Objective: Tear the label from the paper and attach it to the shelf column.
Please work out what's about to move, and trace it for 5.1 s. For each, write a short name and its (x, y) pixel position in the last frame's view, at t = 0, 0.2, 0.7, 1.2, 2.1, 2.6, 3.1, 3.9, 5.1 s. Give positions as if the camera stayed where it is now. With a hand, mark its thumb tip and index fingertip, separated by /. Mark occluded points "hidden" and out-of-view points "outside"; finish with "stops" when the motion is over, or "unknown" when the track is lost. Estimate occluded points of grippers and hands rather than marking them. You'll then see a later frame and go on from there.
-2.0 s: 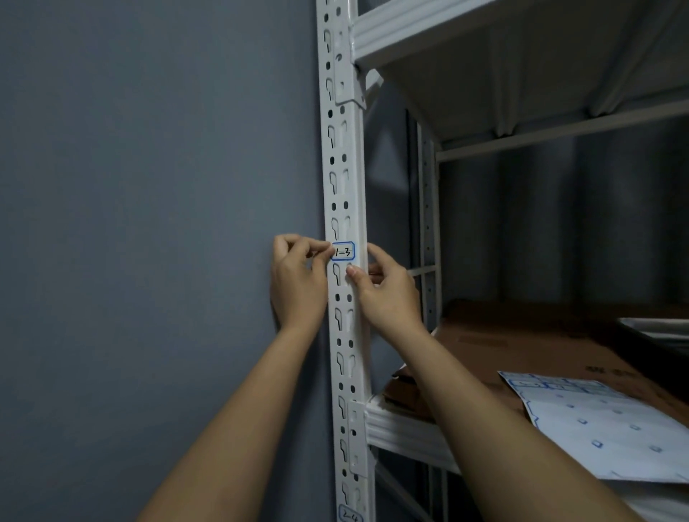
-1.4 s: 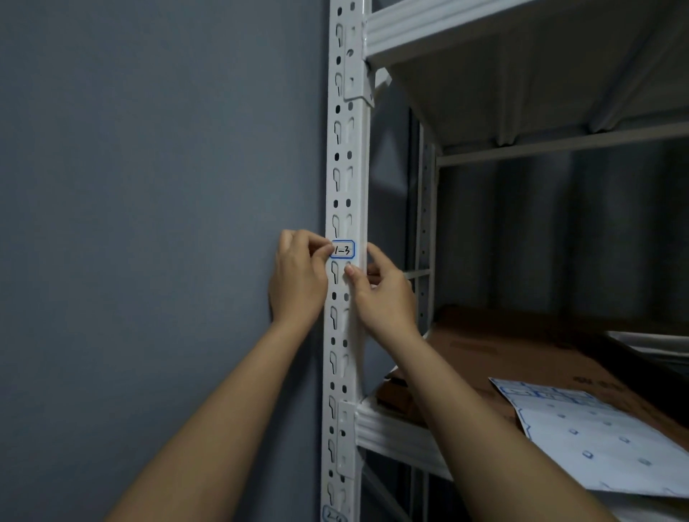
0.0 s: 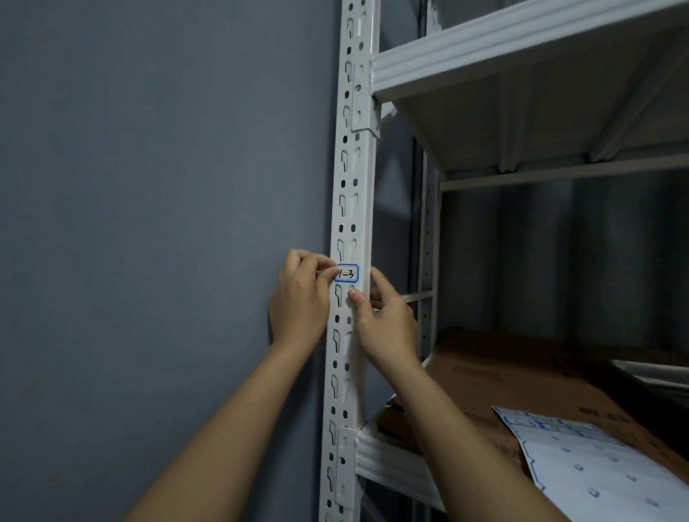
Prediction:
left hand: (331, 265)/(330, 269) (332, 263)/(332, 266) (348, 253)/(344, 260) (323, 255)/(328, 260) (330, 268)/(322, 274) (327, 231)/(317, 241) (324, 251)/(332, 256) (315, 270)/(318, 276) (335, 263)/(328, 271)
right hand: (348, 289)/(361, 268) (347, 289)/(357, 269) (350, 290)/(361, 268) (350, 290)/(357, 268) (350, 289)/(361, 268) (349, 291)/(361, 269) (348, 288)/(359, 266) (343, 254)/(343, 252) (341, 254)/(335, 254)

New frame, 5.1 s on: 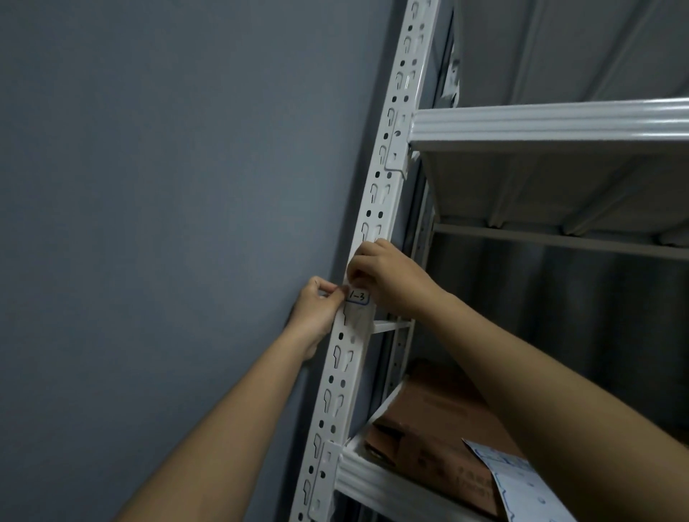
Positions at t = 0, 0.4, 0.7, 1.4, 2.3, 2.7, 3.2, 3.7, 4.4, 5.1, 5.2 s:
right hand: (356, 277)/(350, 276) (364, 290)/(344, 277) (362, 287)/(346, 278) (364, 287)/(345, 275) (360, 270)/(354, 270) (363, 288)/(344, 276) (352, 277)/(347, 277) (361, 280)/(346, 275) (357, 284)/(341, 275) (370, 294)/(390, 267) (364, 300)/(389, 273)

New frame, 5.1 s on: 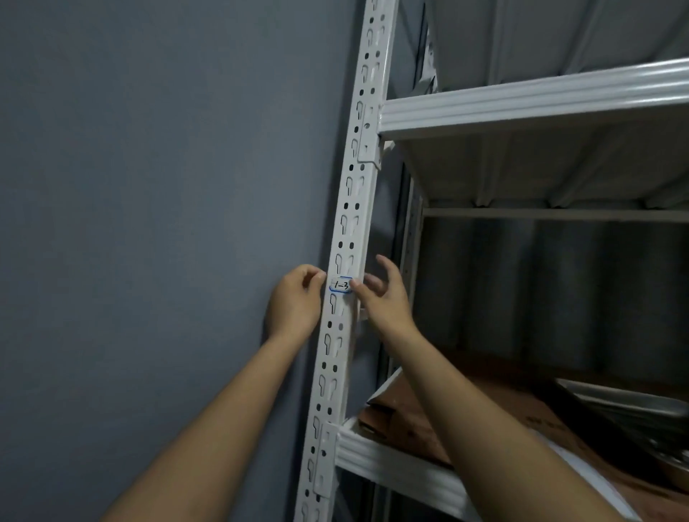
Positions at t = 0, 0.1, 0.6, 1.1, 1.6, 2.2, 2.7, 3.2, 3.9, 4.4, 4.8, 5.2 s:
left hand: (320, 271)/(324, 278) (320, 270)/(326, 272) (337, 277)/(337, 279) (332, 278)/(336, 273) (330, 276)/(334, 275) (328, 280)/(331, 282) (329, 281)/(331, 280) (325, 279)/(326, 283) (323, 279)/(325, 282) (332, 278)/(329, 279) stops
right hand: (352, 282)/(371, 255) (347, 288)/(371, 261) (346, 289)/(369, 257) (346, 288)/(366, 262) (346, 288)/(367, 263) (348, 289)/(365, 265) stops

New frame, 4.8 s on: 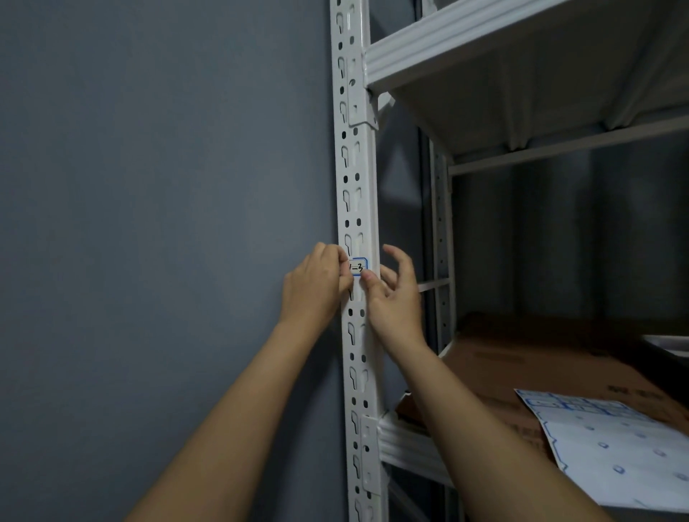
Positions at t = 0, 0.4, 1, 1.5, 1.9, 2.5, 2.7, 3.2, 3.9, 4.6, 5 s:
tiny torn label scrap: hidden hidden hidden hidden hidden (344, 311) (340, 305) (365, 310) (525, 299) outside outside
left hand: (345, 258)/(335, 257) (346, 262)/(339, 262) (345, 263)/(342, 260) (344, 266)/(338, 268) (332, 293)/(331, 295) (334, 307)/(345, 306) (331, 304)/(340, 300) (360, 308)/(370, 308) (515, 298)/(523, 297) outside outside
right hand: (363, 273)/(377, 246) (363, 273)/(376, 246) (359, 273)/(374, 245) (362, 273)/(377, 248) (364, 274)/(379, 247) (361, 314)/(349, 301) (343, 315)/(340, 302) (373, 313)/(363, 309) (533, 295)/(520, 298) outside outside

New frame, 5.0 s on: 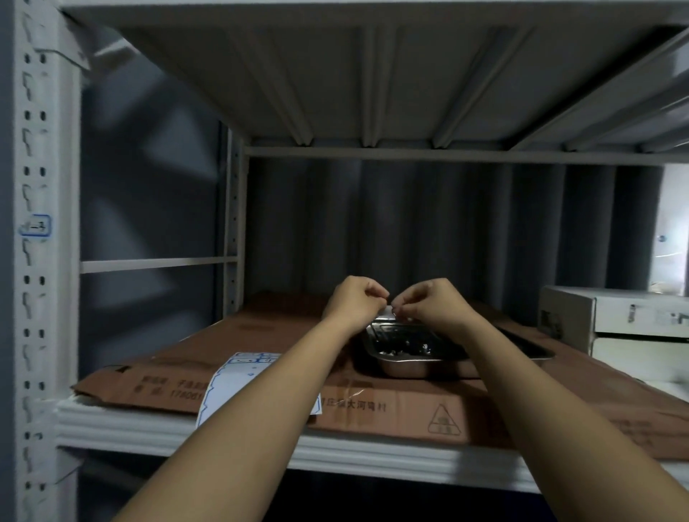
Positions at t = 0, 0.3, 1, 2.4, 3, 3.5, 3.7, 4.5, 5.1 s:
left hand: (384, 300)/(391, 296) (403, 305)/(400, 302) (391, 309)/(384, 318) outside/(2, 239) (7, 232)/(18, 218) (10, 223)/(21, 217) (0, 221)/(14, 221) (6, 228)/outside (13, 225)/(13, 231)
right hand: (397, 314)/(394, 312) (398, 306)/(399, 299) (408, 311)/(397, 301) (69, 252)/(89, 230) (50, 238)/(60, 213) (50, 239)/(67, 216) (49, 239)/(68, 217) (49, 240)/(58, 214) (51, 243)/(62, 220)

